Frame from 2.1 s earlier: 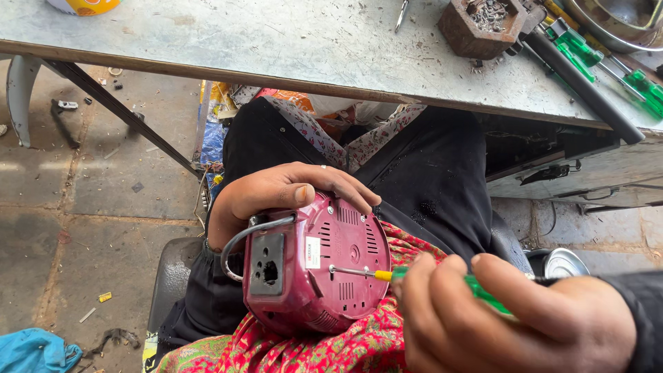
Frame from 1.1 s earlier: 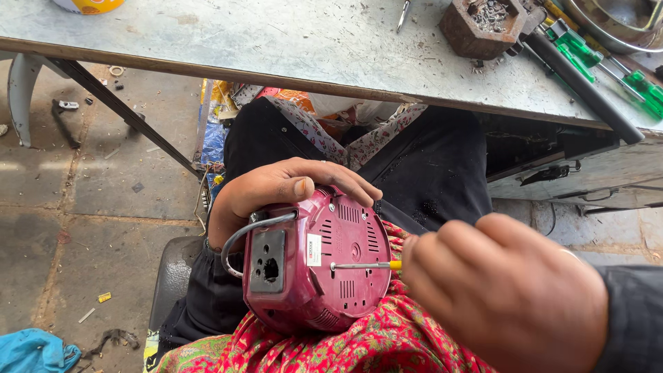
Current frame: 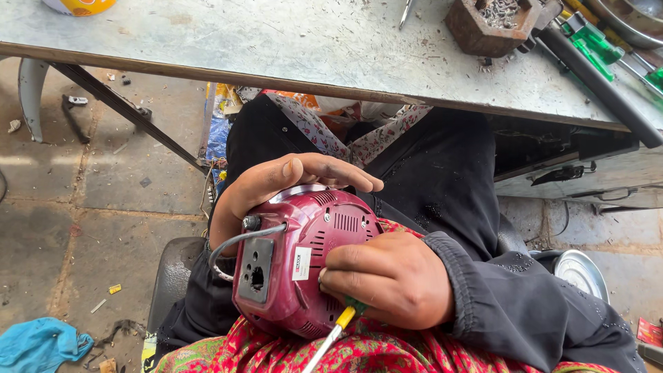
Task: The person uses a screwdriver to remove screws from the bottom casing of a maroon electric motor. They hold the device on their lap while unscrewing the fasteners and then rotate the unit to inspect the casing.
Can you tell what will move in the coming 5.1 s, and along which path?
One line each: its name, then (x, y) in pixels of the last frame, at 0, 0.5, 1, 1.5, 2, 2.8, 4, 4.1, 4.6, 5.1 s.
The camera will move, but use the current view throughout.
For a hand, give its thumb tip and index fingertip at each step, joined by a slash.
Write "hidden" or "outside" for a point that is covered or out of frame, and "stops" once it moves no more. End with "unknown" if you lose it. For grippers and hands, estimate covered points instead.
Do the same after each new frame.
maroon electric motor housing: (300, 259) (305, 264) (313, 267) (341, 259) (365, 256) (354, 254) (360, 247) (363, 245) (357, 248) (356, 250)
green-handled screwdriver with yellow collar: (350, 312) (354, 321) (363, 316) (409, 246) (497, 274) (467, 295) (421, 307) (425, 304) (437, 299) (427, 313)
left hand: (297, 155)/(366, 186) (296, 162)/(359, 195) (320, 171)/(352, 228) (343, 153)/(371, 220) (387, 159)/(390, 226) (396, 149)/(397, 219) (353, 181)/(400, 162) (359, 183)/(409, 159) (376, 166)/(393, 197) (409, 160)/(398, 223)
right hand: (354, 307)/(328, 279) (354, 310)/(327, 291) (352, 304)/(334, 290) (401, 279)/(392, 235) (511, 319)/(583, 292) (548, 323)/(550, 294) (449, 357)/(471, 345) (454, 351)/(477, 335) (491, 353)/(481, 296) outside/(465, 326)

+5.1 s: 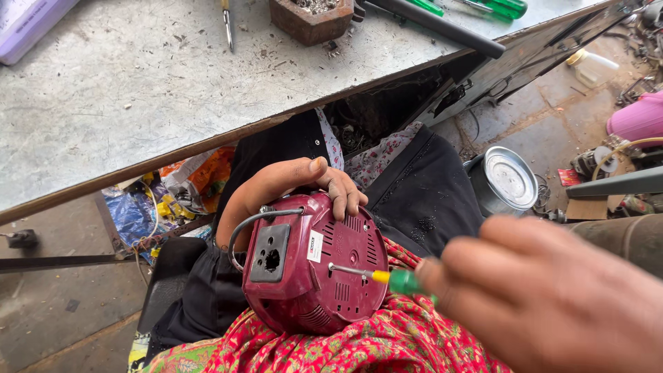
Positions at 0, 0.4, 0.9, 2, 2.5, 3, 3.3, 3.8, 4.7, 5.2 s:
green-handled screwdriver with yellow collar: (400, 281) (422, 292) (433, 262) (427, 258) (420, 273) (409, 268) (405, 283) (403, 277) (414, 261) (415, 267)
left hand: (320, 159)/(340, 217) (315, 158)/(338, 213) (314, 155)/(333, 210) (317, 162)/(334, 211) (323, 160)/(337, 214) (312, 173)/(337, 220) (326, 188)/(362, 218) (325, 188)/(361, 218) (321, 185)/(358, 214) (319, 186)/(358, 215)
right hand: (467, 327)/(433, 275) (476, 340)/(445, 279) (464, 287)/(448, 261) (466, 263)/(466, 268) (475, 302)/(444, 241) (470, 302)/(431, 238) (461, 309)/(434, 264) (456, 313)/(427, 261) (444, 292)/(436, 221) (467, 283)/(429, 226)

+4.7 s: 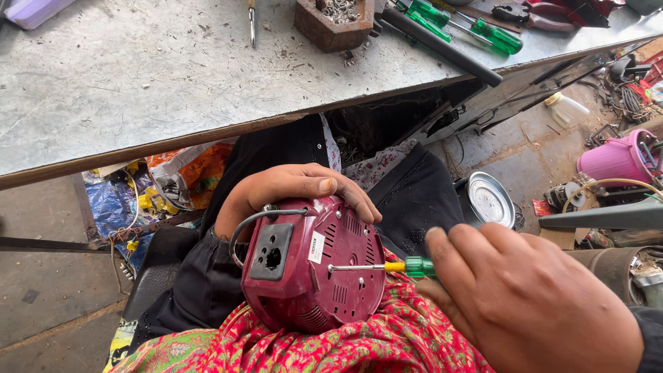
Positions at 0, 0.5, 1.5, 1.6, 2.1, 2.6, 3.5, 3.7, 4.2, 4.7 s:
maroon electric motor housing: (313, 264) (313, 265) (313, 265) (313, 265) (314, 266) (315, 267) (303, 265) (301, 270) (304, 265) (318, 258)
green-handled screwdriver with yellow collar: (414, 267) (415, 272) (411, 282) (413, 279) (410, 282) (392, 279) (360, 285) (359, 290) (363, 288) (382, 244)
left hand: (332, 186)/(362, 219) (330, 187)/(363, 220) (329, 190)/(360, 222) (328, 188)/(361, 221) (332, 189)/(362, 221) (332, 190)/(363, 222) (332, 188)/(367, 217) (333, 196)/(367, 220) (334, 197)/(375, 221) (323, 182)/(371, 213)
right hand: (442, 298)/(437, 230) (464, 291)/(431, 233) (444, 303)/(421, 246) (436, 309)/(428, 243) (431, 310)/(430, 266) (437, 303)/(413, 250) (337, 294)/(330, 273) (336, 300)/(329, 283) (333, 296)/(330, 280) (363, 271)/(348, 238)

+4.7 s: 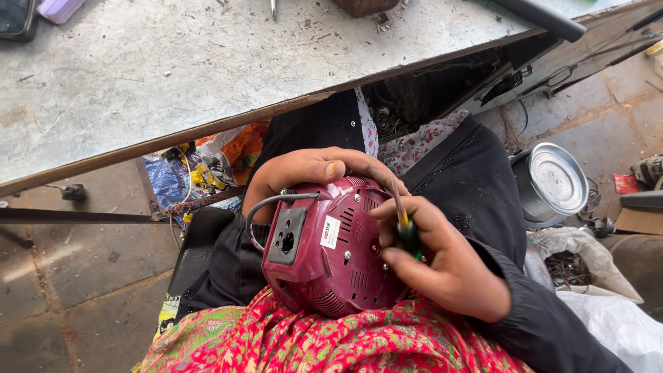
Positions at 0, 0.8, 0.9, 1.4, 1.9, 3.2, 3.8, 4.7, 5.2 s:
maroon electric motor housing: (331, 249) (348, 241) (344, 241) (350, 231) (323, 235) (321, 258) stops
green-handled screwdriver with yellow collar: (406, 230) (414, 221) (368, 269) (383, 247) (421, 174) (363, 187) (336, 75) (295, 93) (315, 116)
left hand: (333, 170)/(392, 199) (321, 164)/(390, 182) (327, 163)/(394, 182) (326, 154)/(390, 172) (289, 149)/(357, 159) (301, 149)/(312, 156) (321, 143)/(343, 146) (317, 137)/(346, 144) (327, 160)/(354, 140)
right hand: (385, 258)/(370, 223) (442, 258)/(408, 226) (415, 286)/(377, 259) (410, 265)/(383, 237) (428, 192)/(418, 158) (372, 209)/(381, 196) (361, 51)/(347, 10) (262, 56)/(196, 14) (295, 112)/(247, 36)

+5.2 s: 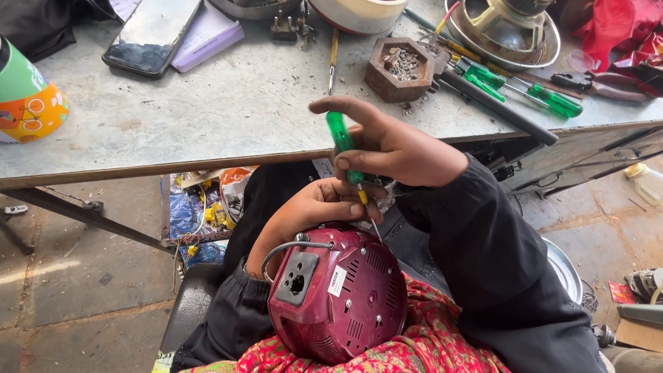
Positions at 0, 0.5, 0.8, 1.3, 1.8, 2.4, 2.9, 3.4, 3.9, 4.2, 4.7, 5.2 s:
green-handled screwdriver with yellow collar: (352, 172) (378, 169) (455, 240) (440, 271) (439, 275) (433, 281) (419, 278) (414, 276) (417, 280) (415, 285) (410, 279) (410, 286)
left hand: (356, 210)/(380, 195) (355, 208)/(377, 196) (351, 207)/(382, 206) (346, 218)/(380, 222) (344, 220)/(377, 230) (341, 218)/(375, 233) (339, 209)/(373, 226) (341, 199)/(373, 218) (336, 194)/(370, 214) unknown
right hand: (339, 167)/(312, 107) (375, 189)/(373, 104) (457, 241)/(485, 167) (450, 273)/(487, 229) (446, 280)/(491, 248) (430, 288)/(507, 221) (467, 289)/(493, 244) (468, 285)/(462, 249) (428, 296)/(474, 249) (430, 306)/(455, 261) (436, 293)/(464, 246) (458, 297)/(470, 258)

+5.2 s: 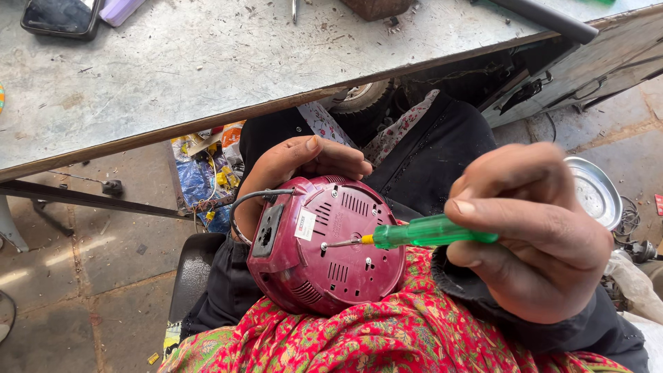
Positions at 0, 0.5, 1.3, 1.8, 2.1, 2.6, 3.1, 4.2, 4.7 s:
maroon electric motor housing: hidden hidden (333, 246) (327, 246) (326, 248) (326, 247) (327, 248) (311, 252) (318, 245)
green-handled screwdriver with yellow collar: (396, 236) (392, 230) (380, 226) (380, 238) (378, 238) (384, 242) (388, 237) (416, 211) (367, 237)
right hand: (453, 243)/(462, 197) (473, 234)/(487, 203) (444, 233)/(440, 208) (422, 254)/(441, 205) (424, 263)/(439, 207) (441, 265)/(452, 235) (441, 250)/(453, 205) (337, 272)/(326, 265) (334, 247)/(335, 236)

